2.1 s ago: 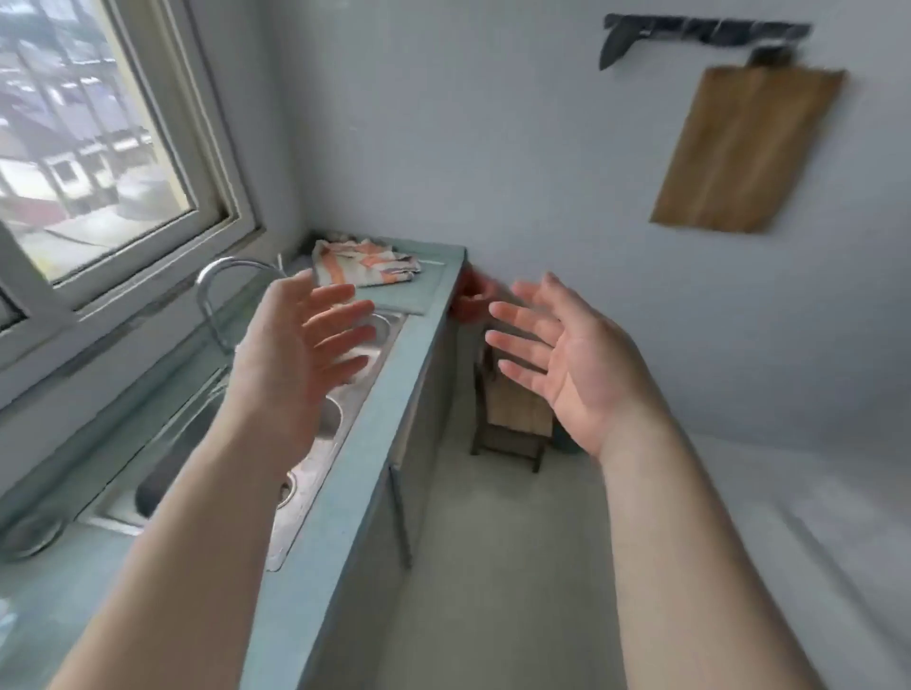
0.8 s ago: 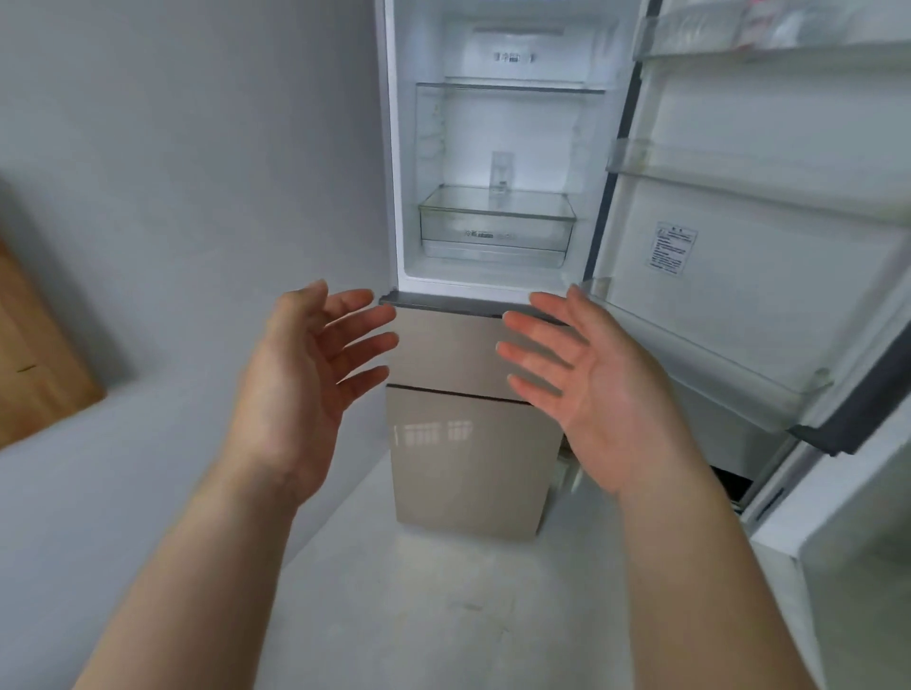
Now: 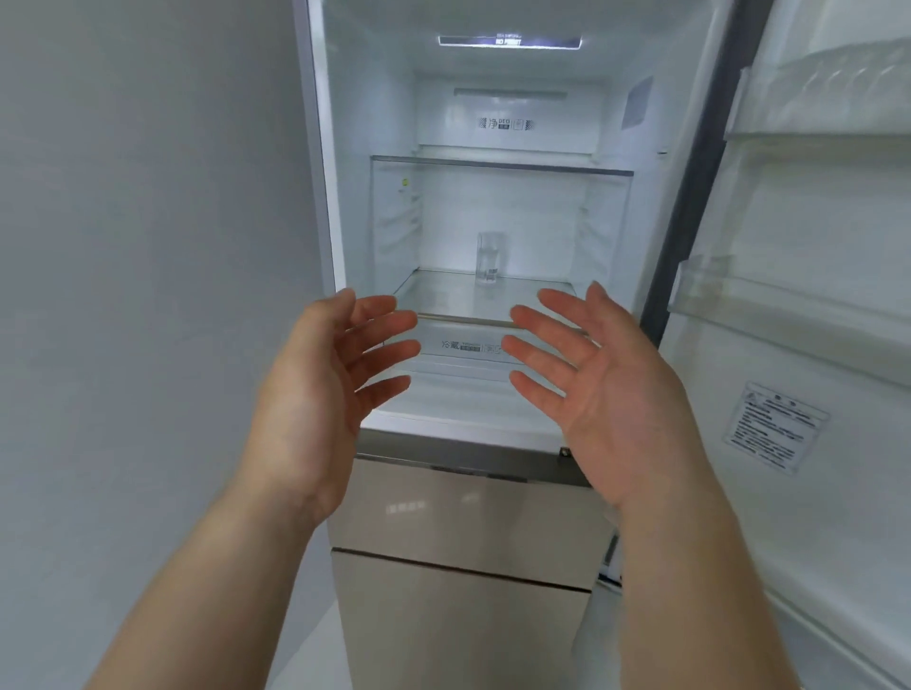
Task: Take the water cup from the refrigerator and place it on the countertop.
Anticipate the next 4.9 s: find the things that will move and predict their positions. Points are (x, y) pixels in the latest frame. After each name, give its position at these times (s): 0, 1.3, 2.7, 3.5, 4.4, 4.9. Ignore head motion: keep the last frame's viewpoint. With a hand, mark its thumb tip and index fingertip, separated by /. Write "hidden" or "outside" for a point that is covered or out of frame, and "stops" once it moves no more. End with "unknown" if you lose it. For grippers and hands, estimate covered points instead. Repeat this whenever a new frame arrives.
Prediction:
clear glass cup: (490, 256) (490, 256) (487, 257) (478, 247) (501, 289) (847, 645)
left hand: (342, 302)/(397, 305) (430, 244)/(444, 248) (421, 252)/(439, 262) (418, 252)/(437, 262) (443, 251)/(476, 263) (675, 354)/(783, 416)
right hand: (588, 291)/(540, 297) (509, 234)/(507, 239) (478, 264)/(494, 246) (477, 252)/(481, 234) (493, 303)/(521, 268) (743, 652)/outside

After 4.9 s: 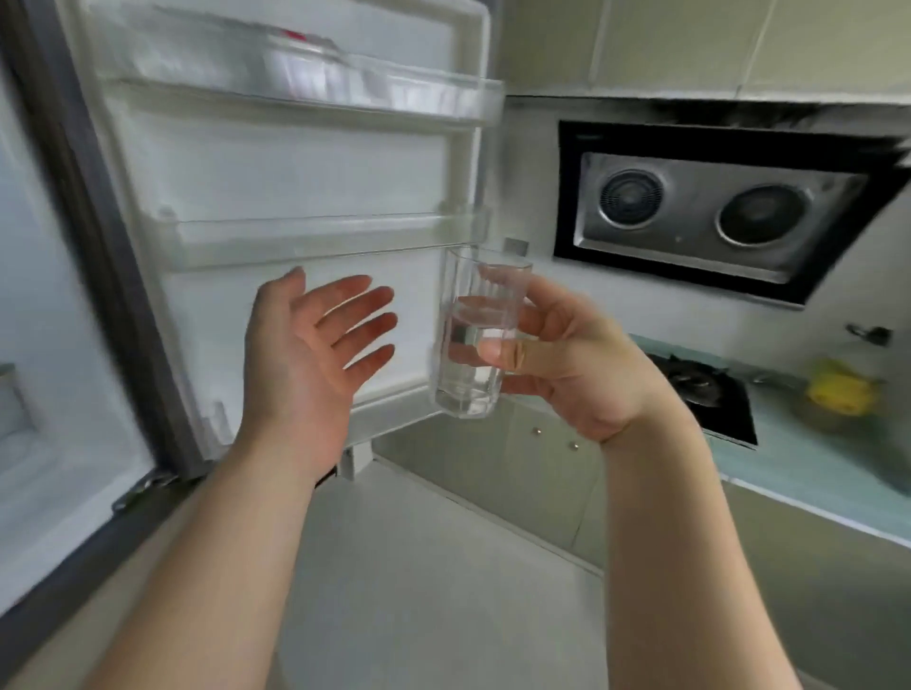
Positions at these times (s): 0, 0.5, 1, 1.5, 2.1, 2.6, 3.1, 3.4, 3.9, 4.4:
clear glass cup: (478, 333) outside outside outside outside outside outside outside outside outside
left hand: (304, 278)/(373, 281) outside outside outside outside outside outside outside outside outside
right hand: (478, 360)/(478, 281) outside outside outside outside outside outside outside outside outside

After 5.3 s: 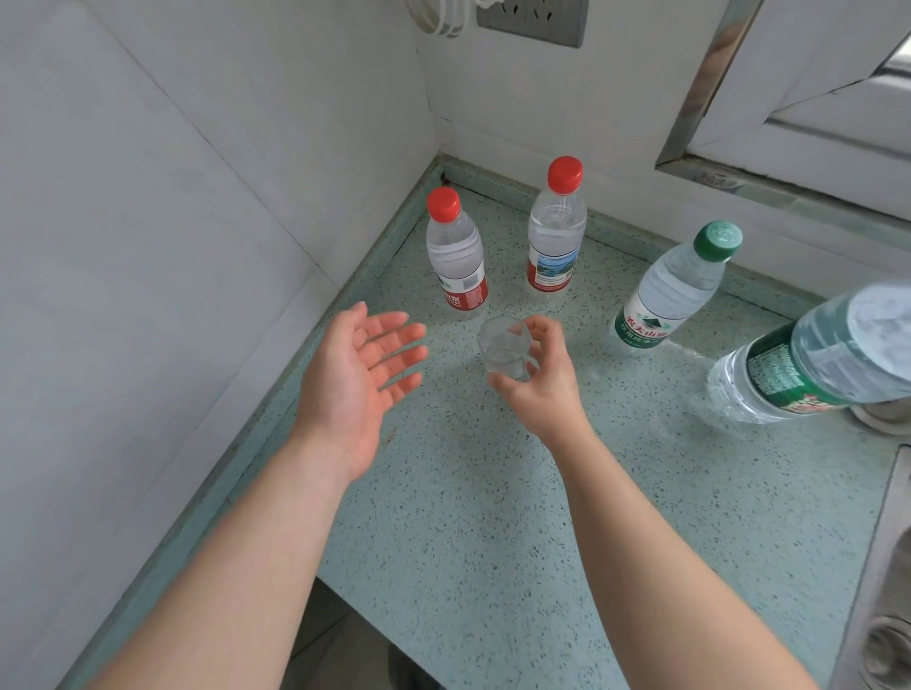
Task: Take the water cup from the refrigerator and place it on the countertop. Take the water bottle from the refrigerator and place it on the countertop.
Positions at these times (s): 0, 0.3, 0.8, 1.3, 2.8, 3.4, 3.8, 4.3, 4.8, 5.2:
left hand: (363, 307)/(406, 319) (347, 316)/(392, 326) (320, 354)/(371, 360) outside/(100, 517) unknown
right hand: (491, 373)/(519, 326) (480, 386)/(529, 314) (553, 364)/(538, 348) (292, 447)/(270, 442) unknown

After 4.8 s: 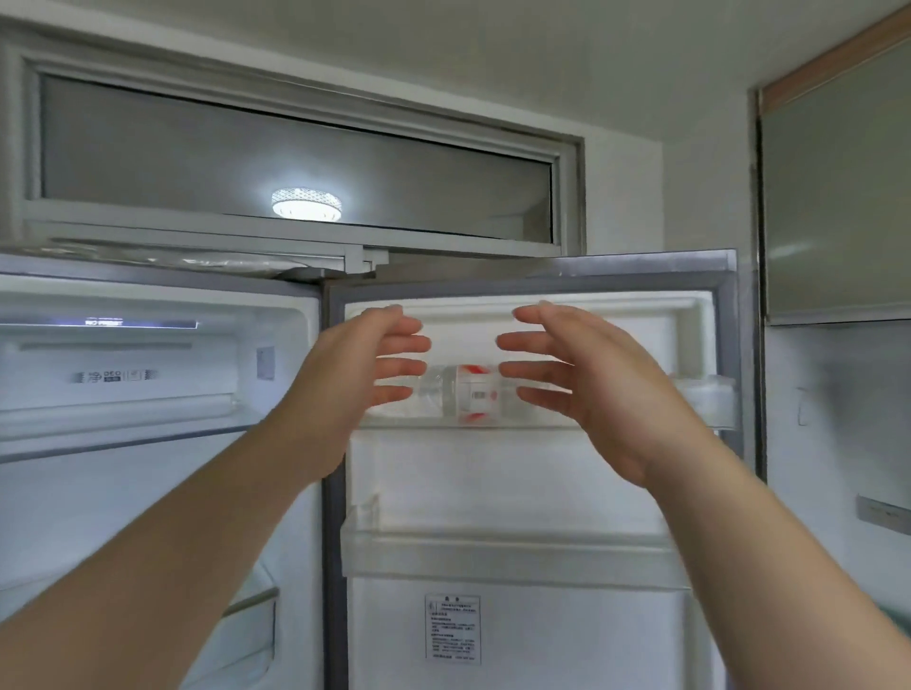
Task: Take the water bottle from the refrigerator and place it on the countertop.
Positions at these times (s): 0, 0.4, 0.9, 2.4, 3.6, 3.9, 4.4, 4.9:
small water bottle with white cap: (467, 394) (467, 394) (469, 380) (408, 247) outside hidden hidden hidden
left hand: (396, 313)/(421, 332) (457, 388)/(458, 359) (448, 396)/(470, 370) (388, 252)/(387, 248) (399, 688)/outside outside unknown
right hand: (538, 310)/(513, 318) (530, 365)/(520, 348) (527, 376)/(521, 359) (422, 216)/(421, 192) outside unknown

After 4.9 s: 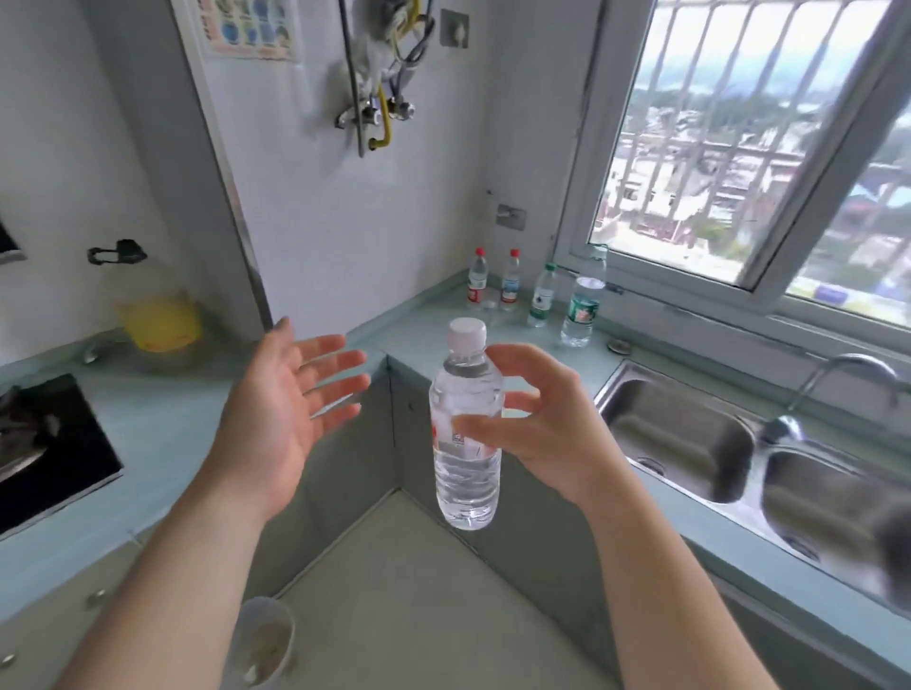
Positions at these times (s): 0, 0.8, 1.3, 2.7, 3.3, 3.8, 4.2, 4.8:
small water bottle with white cap: (467, 427) (563, 320) (551, 273) (526, 277) (527, 288) (529, 289) (529, 281) (529, 281)
left hand: (287, 322)/(345, 339) (482, 256)/(507, 280) (489, 232)/(508, 253) (485, 252)/(493, 268) (488, 255)/(496, 270) (501, 256)/(507, 273) (510, 253)/(517, 268) (520, 264)/(526, 281)
right hand: (459, 430)/(472, 359) (553, 337)/(575, 297) (544, 288)/(563, 257) (519, 291)/(533, 279) (522, 303)/(535, 290) (522, 301)/(540, 286) (548, 285)/(558, 287) (574, 304)/(568, 313)

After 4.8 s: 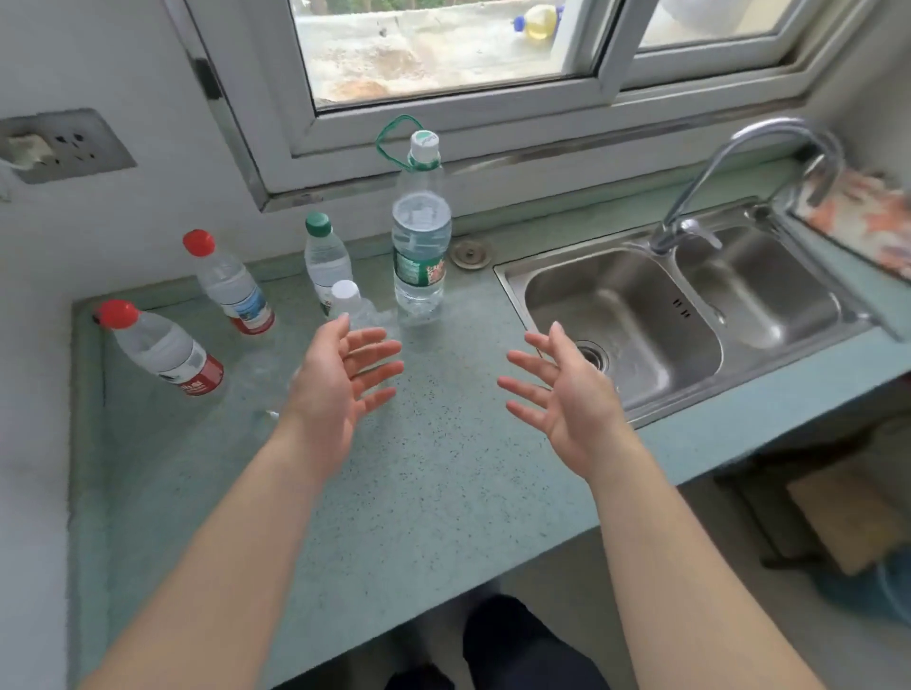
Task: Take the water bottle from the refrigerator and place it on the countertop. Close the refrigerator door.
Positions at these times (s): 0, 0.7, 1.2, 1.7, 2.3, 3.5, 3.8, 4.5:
left hand: (342, 315)/(384, 335) outside unknown
right hand: (555, 327)/(526, 337) outside unknown

